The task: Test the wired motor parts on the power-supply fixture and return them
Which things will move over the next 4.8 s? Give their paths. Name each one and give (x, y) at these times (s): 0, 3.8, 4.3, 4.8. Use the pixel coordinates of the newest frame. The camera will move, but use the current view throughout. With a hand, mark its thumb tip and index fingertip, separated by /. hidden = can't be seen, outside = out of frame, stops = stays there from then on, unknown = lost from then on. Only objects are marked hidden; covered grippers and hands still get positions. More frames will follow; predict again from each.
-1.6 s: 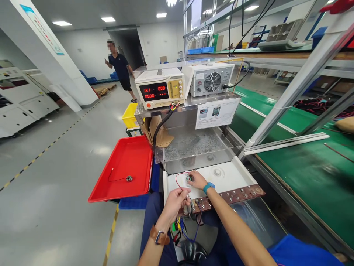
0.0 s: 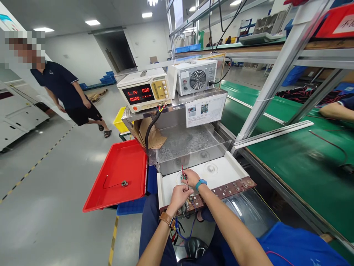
wired motor stator with green circuit board: (184, 177) (348, 169) stops
right hand: (183, 180)/(183, 176) (196, 178)/(197, 174) (179, 174)/(179, 173) (179, 177)/(179, 174)

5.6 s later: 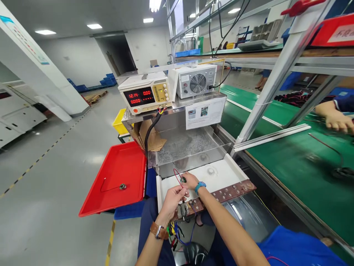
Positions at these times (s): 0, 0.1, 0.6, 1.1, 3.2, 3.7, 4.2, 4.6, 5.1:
wired motor stator with green circuit board: (183, 180) (184, 179) (184, 180) (183, 181) (324, 160) stops
left hand: (188, 188)/(188, 189) (190, 188)/(189, 188) (193, 195)/(192, 193) (191, 197)/(191, 194) unknown
right hand: (182, 183)/(181, 179) (182, 183)/(181, 179) (182, 183)/(182, 179) (182, 184)/(181, 180) outside outside outside outside outside

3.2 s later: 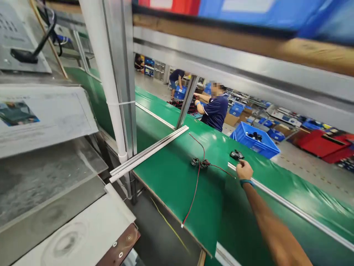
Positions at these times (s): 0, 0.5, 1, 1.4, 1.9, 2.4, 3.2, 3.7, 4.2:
black plastic pump housing: (237, 156) (237, 155) (262, 206) outside outside outside outside hidden hidden
right hand: (239, 164)/(239, 160) (233, 160)/(236, 159) (257, 208)/(254, 205) outside unknown

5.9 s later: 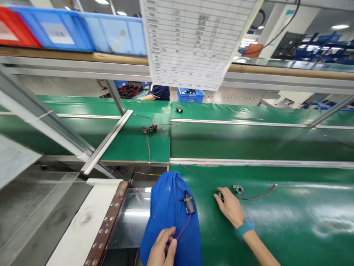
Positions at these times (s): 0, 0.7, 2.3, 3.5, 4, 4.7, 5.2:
wired motor stator with green circuit board: (220, 196) outside outside outside outside (146, 131) (155, 125)
left hand: (174, 238)/(176, 229) outside outside outside outside (43, 233)/(52, 226) unknown
right hand: (215, 193)/(216, 189) outside outside outside outside (141, 133)/(145, 132) (178, 148)/(180, 146)

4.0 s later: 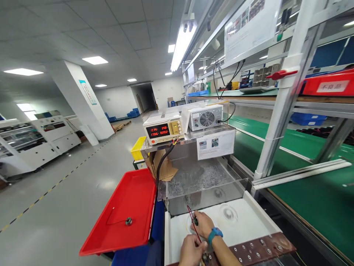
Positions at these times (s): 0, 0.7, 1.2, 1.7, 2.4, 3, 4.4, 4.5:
wired motor stator with green circuit board: (195, 220) outside outside stops
left hand: (208, 241)/(202, 250) (255, 208)/(245, 203) unknown
right hand: (195, 226)/(194, 218) outside outside unknown

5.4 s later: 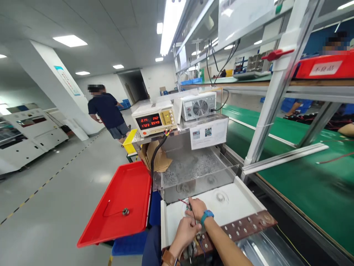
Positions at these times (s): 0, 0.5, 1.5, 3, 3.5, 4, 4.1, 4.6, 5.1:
black plastic pump housing: hidden hidden hidden hidden hidden outside outside (271, 237) (205, 210)
wired motor stator with green circuit board: (190, 207) (187, 199) hidden hidden outside outside outside hidden hidden
white plastic fixture tray: (209, 206) (209, 206) (208, 207) (191, 162) stops
left hand: (204, 224)/(194, 230) (203, 216)/(196, 222) (165, 223)/(159, 221) (159, 168)/(158, 169) unknown
right hand: (187, 211)/(189, 203) (188, 204)/(190, 198) unknown

